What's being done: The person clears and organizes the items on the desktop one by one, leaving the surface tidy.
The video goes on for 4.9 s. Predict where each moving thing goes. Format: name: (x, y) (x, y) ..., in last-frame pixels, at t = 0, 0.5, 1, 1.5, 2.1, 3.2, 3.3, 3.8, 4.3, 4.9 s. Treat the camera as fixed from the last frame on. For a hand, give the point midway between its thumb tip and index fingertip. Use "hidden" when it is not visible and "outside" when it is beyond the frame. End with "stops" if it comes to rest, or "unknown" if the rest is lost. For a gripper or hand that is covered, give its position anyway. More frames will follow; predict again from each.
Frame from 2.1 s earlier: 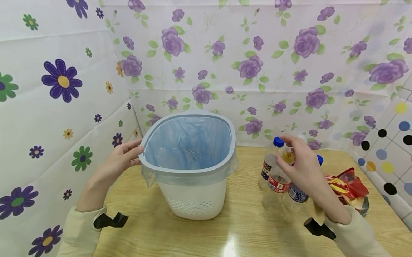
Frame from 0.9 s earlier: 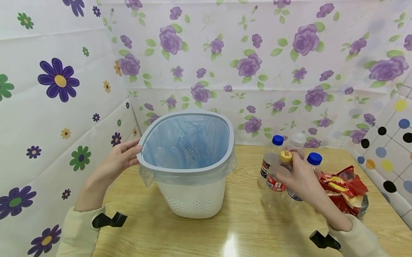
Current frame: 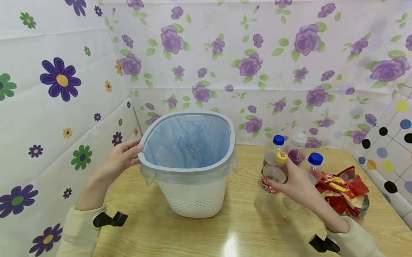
clear Coca-Cola bottle with yellow cap and red label: (271, 182) (266, 175) (267, 171) (266, 168) (267, 165) (269, 161) (269, 160) (270, 158) (272, 155) (273, 154)
right hand: (268, 169) (268, 162) (270, 160) (270, 158) (273, 156) (276, 154) (276, 153) (277, 154) (281, 151) (284, 151)

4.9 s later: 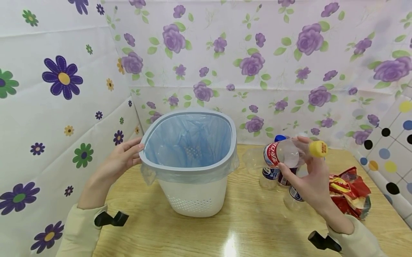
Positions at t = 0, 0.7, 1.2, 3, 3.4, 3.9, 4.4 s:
clear Coca-Cola bottle with yellow cap and red label: (275, 154) (277, 151) (279, 144) (279, 120) (268, 114) (247, 114) (236, 122)
right hand: (285, 151) (288, 148) (292, 141) (294, 119) (282, 111) (260, 109) (244, 117)

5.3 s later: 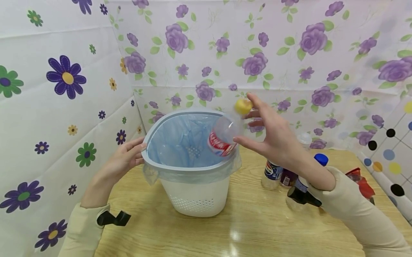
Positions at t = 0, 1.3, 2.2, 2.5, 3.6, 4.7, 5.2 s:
clear Coca-Cola bottle with yellow cap and red label: (222, 141) (200, 164) stops
clear Pepsi bottle with blue cap and blue label: (274, 170) (274, 170) (274, 170) (276, 168) (273, 171) (266, 168) (263, 163)
right hand: (237, 119) (266, 123) (275, 132) (274, 134) (265, 151) (263, 152) (263, 148)

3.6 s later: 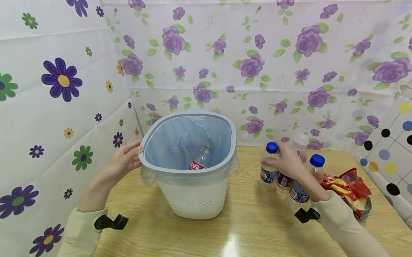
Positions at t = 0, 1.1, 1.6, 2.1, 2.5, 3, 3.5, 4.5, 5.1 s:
clear Pepsi bottle with blue cap and blue label: (270, 172) (263, 169) (260, 164) (258, 158) (255, 155) (253, 152) (254, 146) (260, 137) (263, 132)
right hand: (262, 152) (260, 153) (260, 149) (259, 147) (259, 147) (260, 146) (262, 142) (271, 135) (277, 127)

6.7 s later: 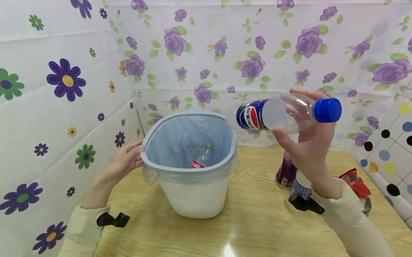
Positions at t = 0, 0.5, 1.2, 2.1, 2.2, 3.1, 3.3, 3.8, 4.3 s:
clear Pepsi bottle with blue cap and blue label: (254, 116) (231, 126) (197, 165) stops
right hand: (284, 112) (256, 115) (235, 132) (288, 134) (291, 135) (294, 146) (294, 148) (304, 144) (301, 161)

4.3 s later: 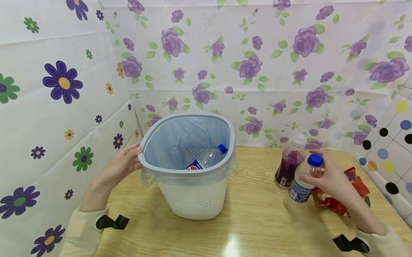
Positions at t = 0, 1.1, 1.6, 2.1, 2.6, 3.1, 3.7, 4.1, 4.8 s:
clear Pepsi bottle with blue cap and blue label: (301, 190) (293, 177) (288, 172) (286, 168) (281, 164) (277, 160) (274, 155) (273, 152) (271, 148)
right hand: (299, 161) (298, 161) (297, 157) (296, 154) (294, 153) (291, 149) (292, 146) (291, 145) (295, 138)

